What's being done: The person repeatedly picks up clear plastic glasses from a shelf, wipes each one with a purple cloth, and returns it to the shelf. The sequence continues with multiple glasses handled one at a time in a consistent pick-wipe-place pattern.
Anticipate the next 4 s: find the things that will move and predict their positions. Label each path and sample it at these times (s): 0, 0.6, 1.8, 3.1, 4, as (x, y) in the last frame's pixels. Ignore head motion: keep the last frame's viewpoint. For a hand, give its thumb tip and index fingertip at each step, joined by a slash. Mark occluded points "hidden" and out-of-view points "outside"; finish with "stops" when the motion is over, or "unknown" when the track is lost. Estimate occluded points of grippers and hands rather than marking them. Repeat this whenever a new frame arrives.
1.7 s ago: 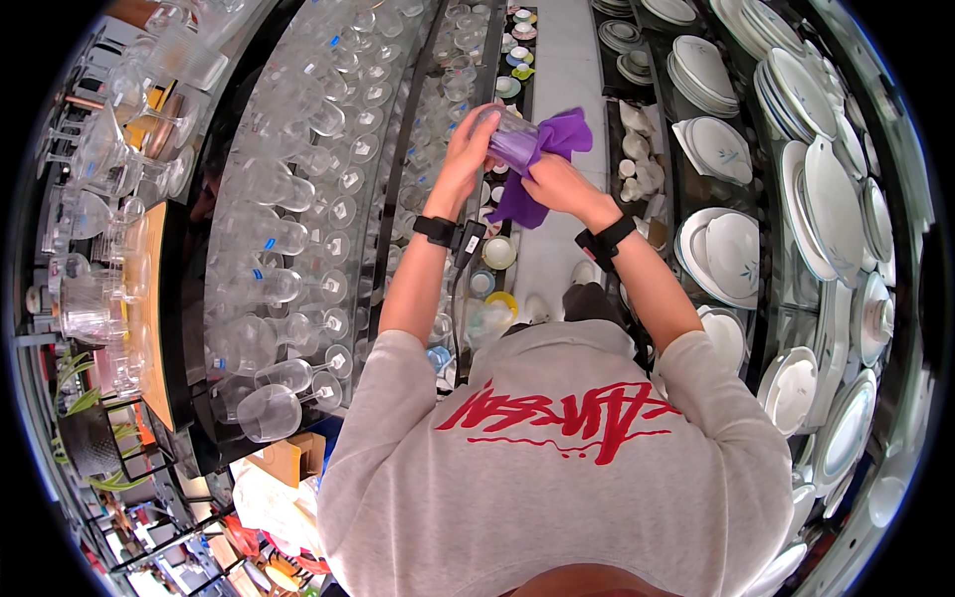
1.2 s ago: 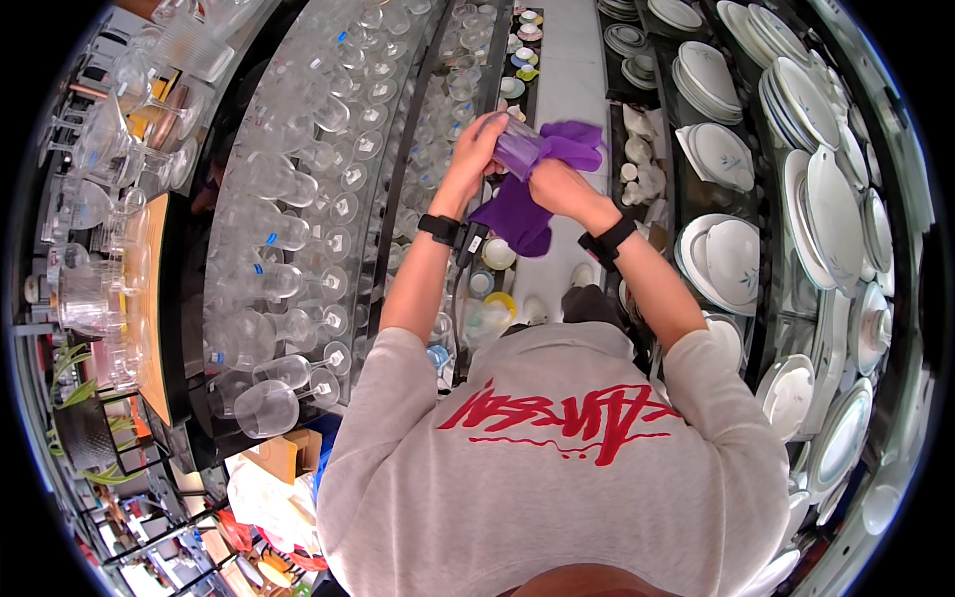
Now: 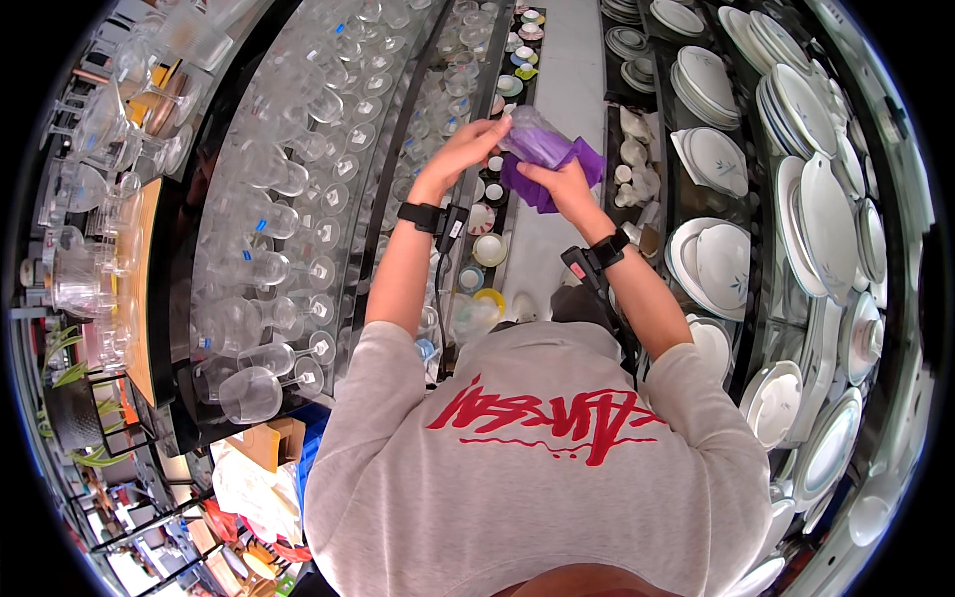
purple cloth: (552, 167) (535, 175) (513, 179) (540, 220) (527, 208)
lilac-tinted plastic glass: (534, 139) (516, 146) (514, 135) (523, 182) (457, 193)
left hand: (512, 124)/(512, 130) (504, 109)/(510, 124) (512, 126)/(505, 105) (503, 168)/(511, 168) (472, 207)/(445, 188)
right hand: (522, 167)/(523, 138) (519, 180)/(511, 151) (554, 136)/(528, 126) (541, 172)/(553, 186) (530, 184)/(546, 202)

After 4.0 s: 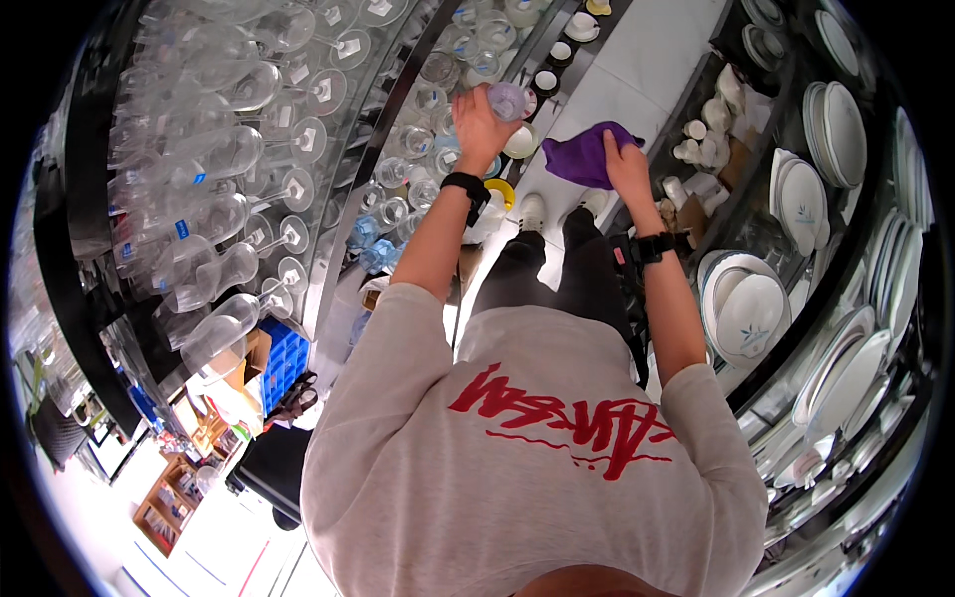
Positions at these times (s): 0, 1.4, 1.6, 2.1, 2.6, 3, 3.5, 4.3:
purple cloth: (588, 154) (610, 163) (618, 169) (629, 175) (616, 154) (642, 104) (628, 114) (616, 158)
lilac-tinted plastic glass: (506, 101) (481, 96) stops
smoky clear plastic glass: (439, 70) (439, 70) (438, 69) (436, 69) (439, 71) (515, 74) (608, 91) (624, 121)
left hand: (519, 121)/(492, 88) (480, 83)/(452, 75) (451, 77)/(440, 71) (443, 79)/(440, 76) (445, 89)/(440, 84) (503, 94)/(512, 90) (602, 114)/(607, 104) (613, 114)/(623, 116)
right hand: (605, 131)/(613, 154) (631, 146)/(636, 169) (632, 149)/(638, 171) (642, 157)/(647, 177) (647, 131)/(631, 142) (654, 116)/(638, 107) (657, 101)/(635, 86) (676, 125)/(640, 110)

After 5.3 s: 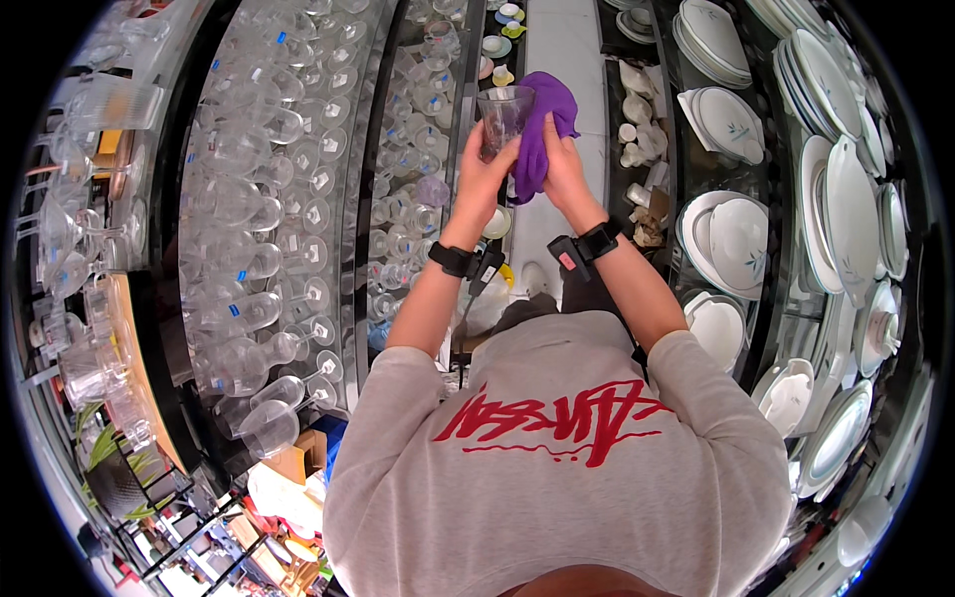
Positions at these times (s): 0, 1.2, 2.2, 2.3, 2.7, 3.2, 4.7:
purple cloth: (543, 127) (518, 182) (520, 166) (521, 164) (511, 187) (526, 170) (525, 197)
smoky clear plastic glass: (504, 119) (483, 134) (470, 133) (470, 134) (496, 141) (499, 137) (501, 152)
left hand: (518, 140)/(503, 118) (488, 131)/(469, 93) (463, 113)/(453, 96) (463, 115)/(452, 96) (497, 119)/(485, 95) (500, 112)/(494, 106) (483, 118)/(498, 118)
right hand: (553, 115)/(527, 118) (519, 181)/(498, 161) (509, 189)/(500, 165) (507, 192)/(499, 170) (487, 194)/(486, 172) (521, 182)/(521, 172) (512, 186)/(498, 169)

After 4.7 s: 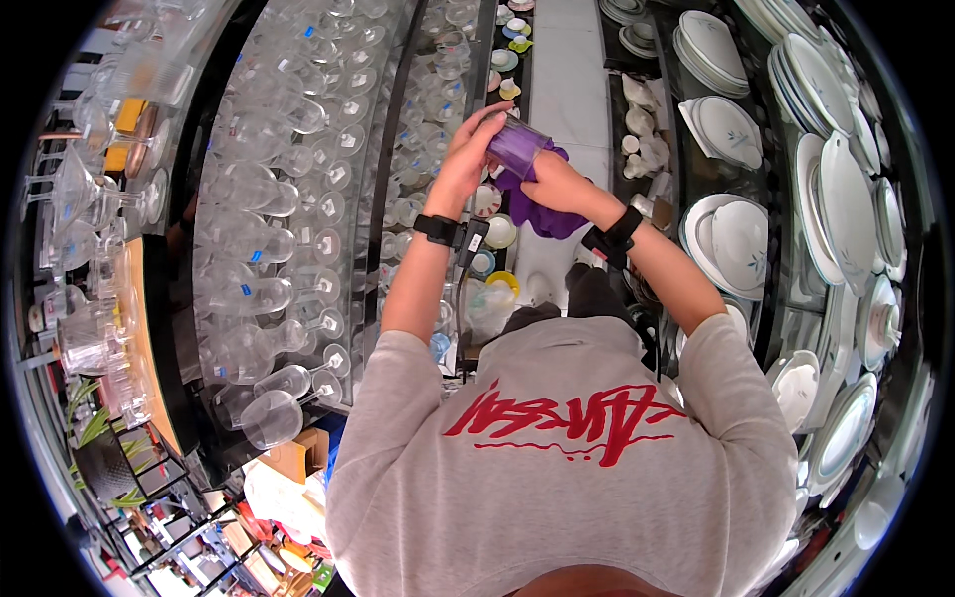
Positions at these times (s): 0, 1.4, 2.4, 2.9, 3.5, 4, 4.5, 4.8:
purple cloth: (537, 191) (552, 169) (552, 191) (519, 144) (523, 164) (562, 154) (563, 169) (564, 169)
smoky clear plastic glass: (516, 146) (521, 158) (506, 157) (476, 150) (406, 182) (405, 183) (407, 183) (410, 196)
left hand: (500, 113)/(513, 115) (504, 122)/(513, 136) (481, 140)/(506, 144) (480, 170)/(470, 155) (408, 202)/(395, 205) (410, 203)/(415, 207) (414, 202)/(394, 213) (413, 216)/(397, 225)
right hand: (525, 180)/(512, 164) (544, 187)/(539, 183) (530, 157)/(531, 156) (495, 158)/(514, 160) (513, 142)/(524, 146) (547, 149)/(558, 154) (560, 154)/(570, 159) (558, 154)/(568, 159)

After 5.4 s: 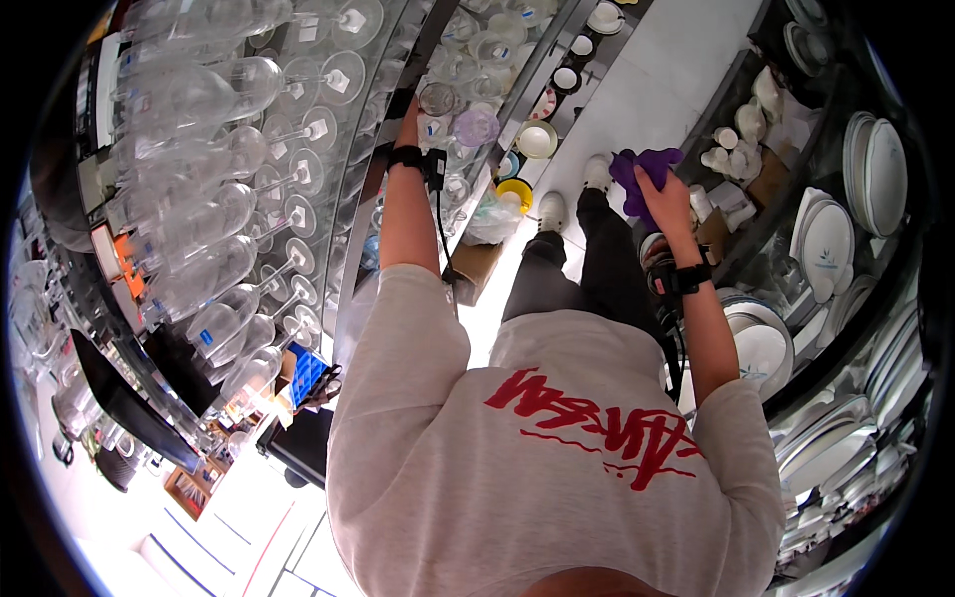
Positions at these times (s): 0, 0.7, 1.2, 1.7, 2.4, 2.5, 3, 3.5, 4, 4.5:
purple cloth: (639, 176) (649, 188) (639, 171) (617, 183) (597, 195) (622, 217) (672, 224) (755, 203) (706, 204) (655, 243)
clear plastic mug with handle: hidden hidden (408, 106) (420, 119) (584, 234) (596, 240) (648, 208) (666, 161) (705, 185) (681, 223)
left hand: (410, 96)/(412, 98) (410, 85)/(417, 91) (399, 97)/(402, 98) (414, 127)/(420, 123) (562, 228)/(569, 218) (575, 233)/(584, 223) (650, 222)/(638, 208) (625, 137)/(630, 158) (666, 166)/(677, 195) (653, 180)/(657, 216)
right hand: (639, 168)/(646, 169) (643, 177)/(649, 179) (639, 166)/(643, 170) (624, 161)/(622, 167) (616, 229)/(607, 197) (638, 234)/(619, 204) (688, 221)/(671, 196) (771, 238)/(736, 187) (753, 190)/(721, 155) (729, 200)/(688, 182)

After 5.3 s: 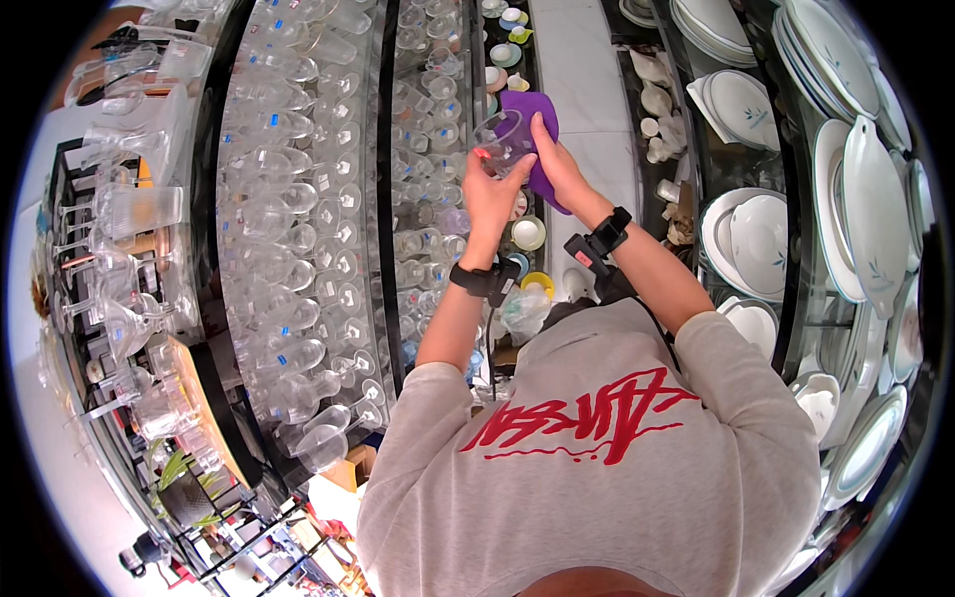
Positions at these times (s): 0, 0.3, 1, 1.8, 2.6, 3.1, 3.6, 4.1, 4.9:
purple cloth: (534, 134) (537, 153) (527, 142) (512, 145) (510, 192) (508, 181) (515, 203) (505, 197) (513, 201)
clear plastic mug with handle: (503, 142) (497, 141) (485, 154) (478, 161) (488, 147) (483, 147) (490, 141) (490, 163) (497, 152)
left hand: (528, 161)/(502, 144) (492, 154)/(487, 137) (492, 163)/(492, 140) (506, 189)/(470, 133) (492, 160)/(469, 113) (488, 162)/(458, 116) (468, 157)/(437, 107) (479, 157)/(477, 117) (488, 154)/(476, 108)
right hand: (538, 116)/(510, 126) (550, 107)/(511, 114) (513, 127)/(503, 128) (527, 183)/(509, 164) (505, 198)/(479, 152) (511, 193)/(479, 162) (508, 193)/(482, 152) (514, 217)/(480, 165) (525, 197)/(494, 157)

